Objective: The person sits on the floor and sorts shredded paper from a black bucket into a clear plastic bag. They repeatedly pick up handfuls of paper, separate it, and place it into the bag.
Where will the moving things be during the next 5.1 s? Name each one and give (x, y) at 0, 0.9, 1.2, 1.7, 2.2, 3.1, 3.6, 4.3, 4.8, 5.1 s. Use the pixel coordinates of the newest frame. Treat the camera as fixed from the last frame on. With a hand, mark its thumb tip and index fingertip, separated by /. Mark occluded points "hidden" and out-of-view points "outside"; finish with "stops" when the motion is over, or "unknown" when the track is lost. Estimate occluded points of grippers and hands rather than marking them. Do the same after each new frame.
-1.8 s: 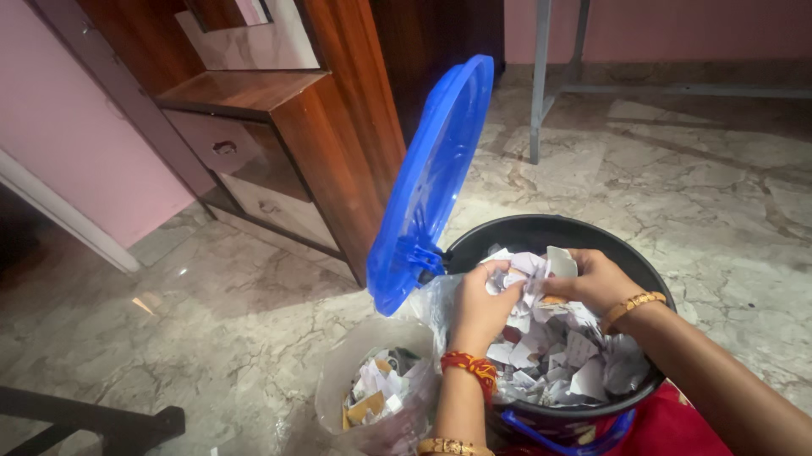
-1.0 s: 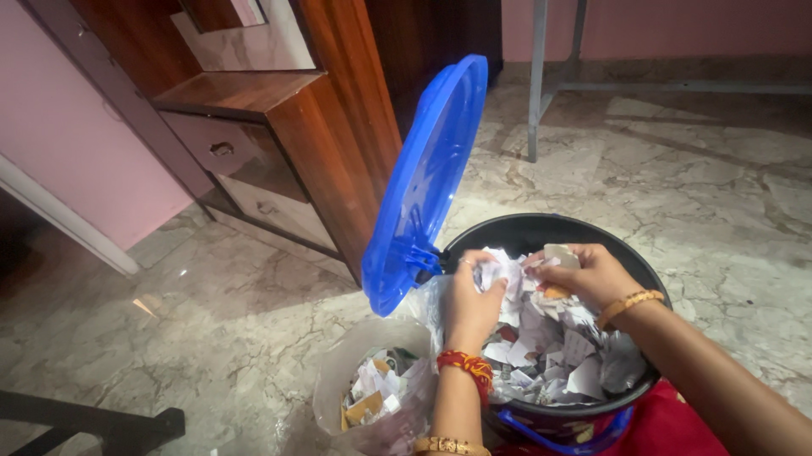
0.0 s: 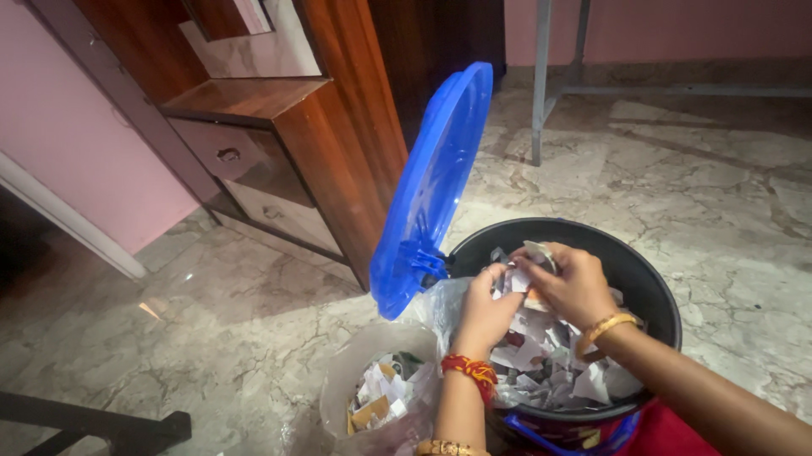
clear plastic bag: (382, 390) (382, 390) (382, 390) (382, 390) (382, 390) (382, 390) (382, 390) (384, 414) (382, 432) (382, 410)
handful of torn white paper: (520, 272) (512, 273) (502, 272) (501, 275) (517, 277) (515, 267) (518, 269) (402, 338) (353, 393) hidden
left hand: (520, 292)/(512, 270) (519, 290)/(517, 263) (506, 285)/(501, 256) (517, 283)/(508, 263) (515, 297)/(512, 267) (511, 274)/(503, 247) (506, 272)/(476, 243) (332, 403)/(336, 382) (334, 403)/(329, 372) (332, 401)/(328, 365)
right hand: (522, 263)/(519, 256) (526, 263)/(512, 236) (504, 288)/(512, 232) (512, 280)/(512, 237) (510, 286)/(509, 277) (528, 267)/(542, 237) (526, 280)/(526, 251) (405, 359)/(395, 323) (364, 383)/(352, 367) (397, 421)/(367, 405)

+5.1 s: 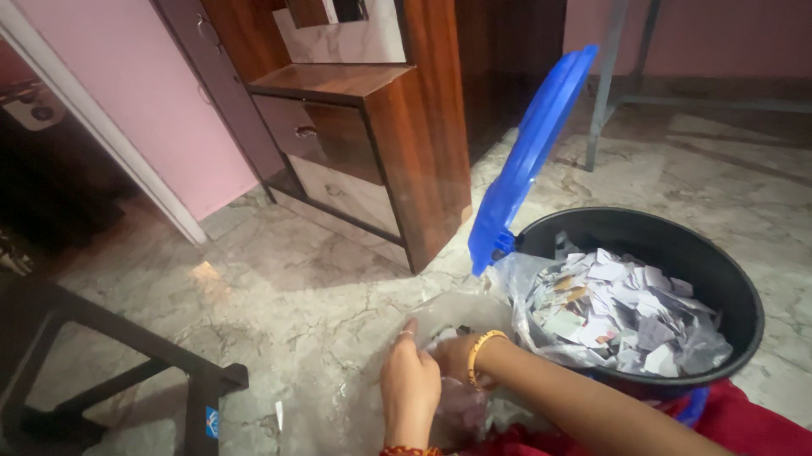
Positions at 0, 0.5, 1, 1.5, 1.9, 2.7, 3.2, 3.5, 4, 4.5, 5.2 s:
clear plastic bag: (457, 367) (459, 371) (462, 364) (469, 340) stops
handful of white and orange paper scraps: hidden hidden hidden hidden (591, 245) (611, 259) (603, 265) (579, 268) (598, 265) (564, 245) (554, 243)
left hand: (415, 350)/(410, 319) (427, 342)/(427, 320) (420, 324)/(407, 309) (501, 298)/(484, 277) (584, 251)/(569, 222) (604, 265)/(593, 248) (592, 268)/(589, 252) (573, 270)/(567, 257) (597, 266)/(599, 256) (562, 250)/(551, 241) (551, 246)/(533, 238)
right hand: (461, 386)/(431, 369) (453, 370)/(449, 368) (548, 316)/(508, 315) (572, 307)/(544, 295) (595, 262)/(592, 248) (619, 253)/(608, 236) (629, 245)/(617, 244) (650, 227)/(637, 222) (614, 267)/(609, 262) (621, 281)/(622, 257) (599, 291)/(593, 287)

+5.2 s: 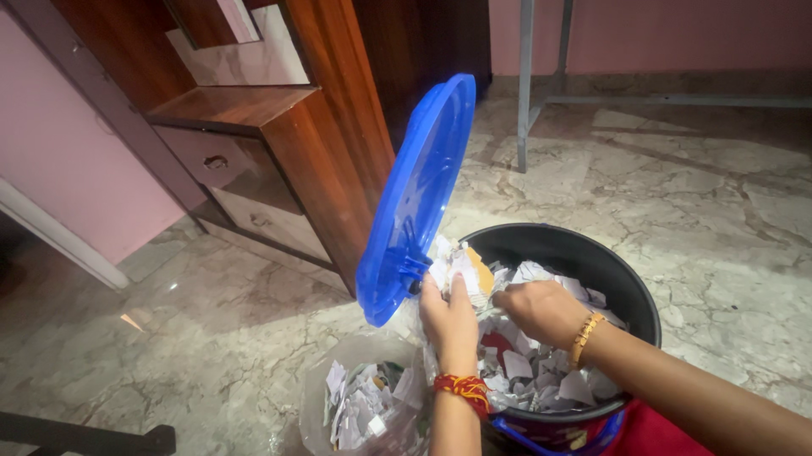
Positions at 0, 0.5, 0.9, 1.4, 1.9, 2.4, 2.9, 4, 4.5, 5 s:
handful of white and orange paper scraps: (459, 270) (491, 305) (515, 292) (496, 290) (490, 283) (488, 286) (491, 271) (466, 274) (468, 278) (468, 280)
left hand: (455, 275)/(440, 266) (488, 300)/(477, 288) (506, 291)/(502, 274) (497, 290)/(486, 268) (492, 287)/(483, 270) (488, 289)/(478, 274) (489, 281)/(479, 256) (463, 278)/(443, 256) (463, 283)/(440, 259) (462, 286)/(440, 261)
right hand: (510, 312)/(505, 308) (538, 269)/(538, 272) (518, 277)/(518, 269) (544, 245)/(537, 245) (510, 282)/(496, 258) (521, 266)/(515, 273) (509, 279)/(525, 316) (526, 306)/(530, 287) (529, 266)/(541, 254) (522, 297)/(531, 297)

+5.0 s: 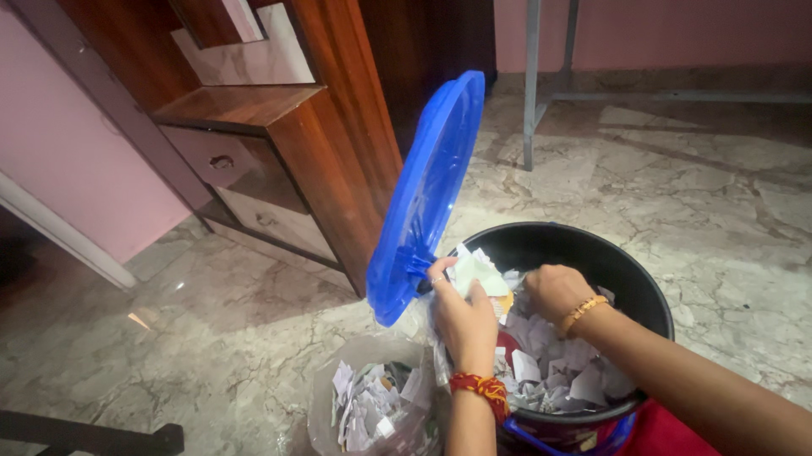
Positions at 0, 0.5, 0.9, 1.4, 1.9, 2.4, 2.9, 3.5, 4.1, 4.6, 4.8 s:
handful of white and orange paper scraps: (478, 279) (483, 282) (506, 299) (514, 275) (518, 270) (521, 270) (519, 286) (511, 295) (495, 280) (476, 283) (475, 282)
left hand: (472, 284)/(451, 259) (478, 288)/(483, 278) (498, 303)/(498, 293) (540, 312)/(513, 284) (529, 302)/(508, 274) (524, 295)/(510, 273) (510, 302)/(506, 281) (502, 302)/(501, 288) (494, 292)/(484, 277) (468, 289)/(460, 255) (467, 287)/(459, 253)
right hand: (533, 296)/(541, 296) (550, 268)/(554, 251) (541, 268)/(541, 246) (527, 278)/(529, 268) (531, 275)/(525, 271) (534, 273)/(529, 275) (533, 277)/(527, 265) (535, 271)/(538, 258) (517, 306)/(509, 297) (518, 327)/(513, 317) (514, 332)/(516, 326)

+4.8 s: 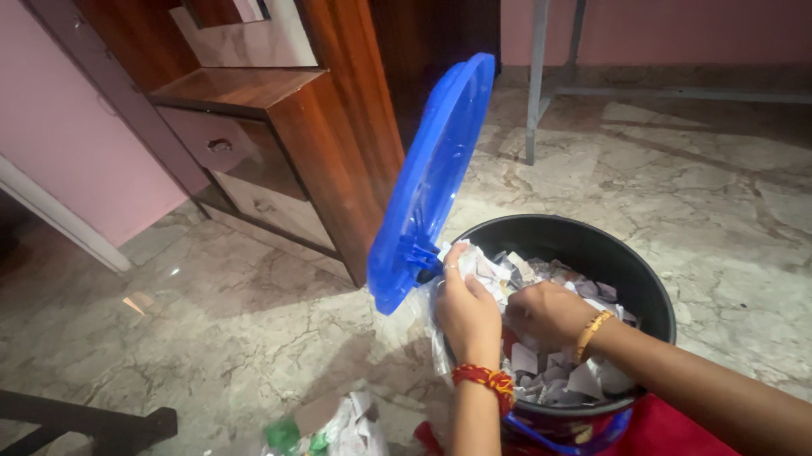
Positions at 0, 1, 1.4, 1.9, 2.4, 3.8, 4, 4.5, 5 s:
clear plastic bag: (324, 431) (324, 431) (324, 431) (326, 455) (331, 444) (352, 405) (356, 402) (354, 404) (362, 414)
handful of white and orange paper scraps: (477, 271) (322, 412) outside outside outside hidden hidden hidden hidden
left hand: (470, 276)/(462, 241) (318, 446)/(303, 407) outside outside outside/(113, 448) outside outside outside (274, 414)/(274, 398)
right hand: (514, 322)/(517, 316) (340, 402)/(331, 385) outside outside outside (306, 402)/(305, 379) (323, 398)/(318, 378) (328, 399)/(328, 377) (346, 403)/(340, 389)

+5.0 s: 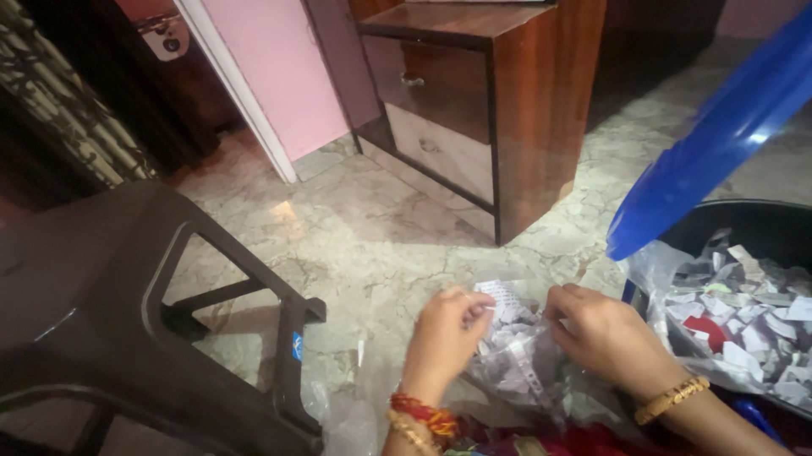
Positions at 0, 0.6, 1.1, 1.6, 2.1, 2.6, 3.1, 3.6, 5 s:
clear plastic bag: (520, 355) (542, 360) (550, 345) (554, 356) (560, 358) (568, 358) (568, 353) (571, 336) (571, 336)
round red plastic lid: (705, 333) (705, 333) (705, 333) (705, 333) (705, 333) (705, 333) (705, 333) (705, 333) (758, 273)
left hand: (489, 312)/(489, 300) (496, 315)/(488, 310) (504, 314)/(504, 317) (514, 303)/(512, 302) (532, 303)/(534, 288) (563, 300)/(534, 292) (533, 283)/(514, 292) (584, 282)/(577, 301) (766, 205)/(751, 215)
right hand: (556, 328)/(555, 313) (553, 333)/(535, 308) (531, 368)/(522, 347) (559, 334)/(539, 308) (546, 370)/(540, 358) (601, 333)/(565, 322) (655, 304)/(623, 287) outside (790, 261)/(768, 259)

